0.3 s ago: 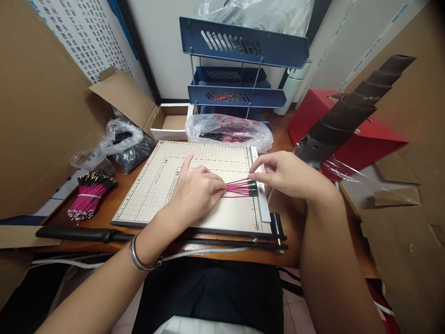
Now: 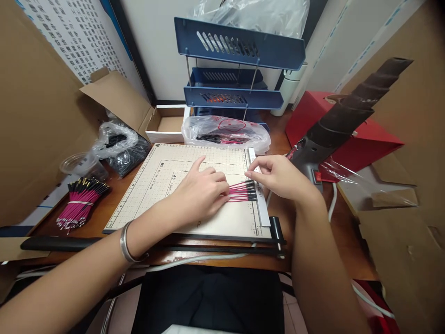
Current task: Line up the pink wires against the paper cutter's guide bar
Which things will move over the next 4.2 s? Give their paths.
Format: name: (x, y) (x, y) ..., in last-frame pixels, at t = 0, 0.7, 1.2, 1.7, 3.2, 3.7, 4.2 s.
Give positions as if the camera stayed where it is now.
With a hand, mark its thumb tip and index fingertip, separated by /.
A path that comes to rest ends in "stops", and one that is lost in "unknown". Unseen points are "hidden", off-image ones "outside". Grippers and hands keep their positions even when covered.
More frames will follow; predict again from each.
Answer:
single pink wire with black tip: (238, 184) (231, 177) (230, 175) (229, 181) (230, 172) stops
left hand: (229, 194)/(224, 198) (218, 175)/(215, 179) (224, 177)/(223, 182) (223, 183)/(219, 189) (220, 173)/(216, 175) (221, 174)/(215, 179) (224, 175)/(222, 177)
right hand: (246, 174)/(249, 178) (242, 179)/(237, 179) (237, 178)/(234, 178) (236, 181)/(238, 188) (238, 174)/(238, 175) (239, 171)/(239, 174) (241, 173)/(240, 175)

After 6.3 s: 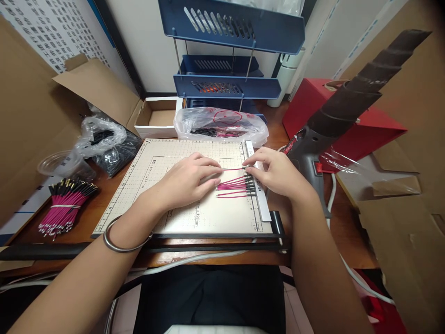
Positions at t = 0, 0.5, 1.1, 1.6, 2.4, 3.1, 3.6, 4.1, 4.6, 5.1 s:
group of pink wires with black tips: (235, 186) (236, 186) (237, 186) (236, 186) (234, 187) (236, 186) (239, 185) (243, 186) (226, 182) (223, 179)
left hand: (221, 179)/(224, 175) (228, 196)/(229, 172) (250, 212)/(241, 186) (232, 194)/(228, 177) (226, 189)/(225, 195) (227, 195)/(226, 187) (242, 202)/(236, 184) (259, 215)/(241, 181) (272, 220)/(248, 182) (267, 215)/(244, 179)
right hand: (247, 168)/(242, 167) (242, 169)/(241, 168) (245, 177)/(246, 178) (245, 182)/(246, 186) (240, 186)/(241, 190) (247, 181)/(246, 184) (250, 181)/(249, 185) (250, 177)/(249, 181) (252, 177)/(250, 179) (252, 181)/(251, 184)

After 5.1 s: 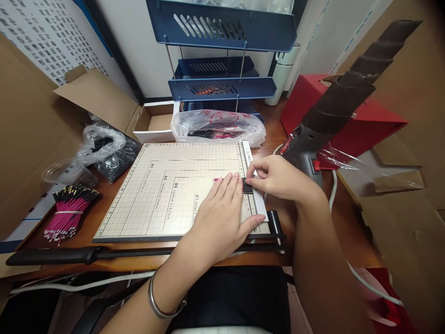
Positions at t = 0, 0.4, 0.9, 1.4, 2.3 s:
left hand: (265, 216)/(242, 180) (268, 219)/(244, 180) (269, 222)/(246, 181) (269, 213)/(244, 173) (220, 196)/(221, 179)
right hand: (249, 181)/(249, 185) (247, 175)/(244, 175) (251, 176)/(247, 177) (249, 166)/(249, 168) (226, 201)/(228, 175)

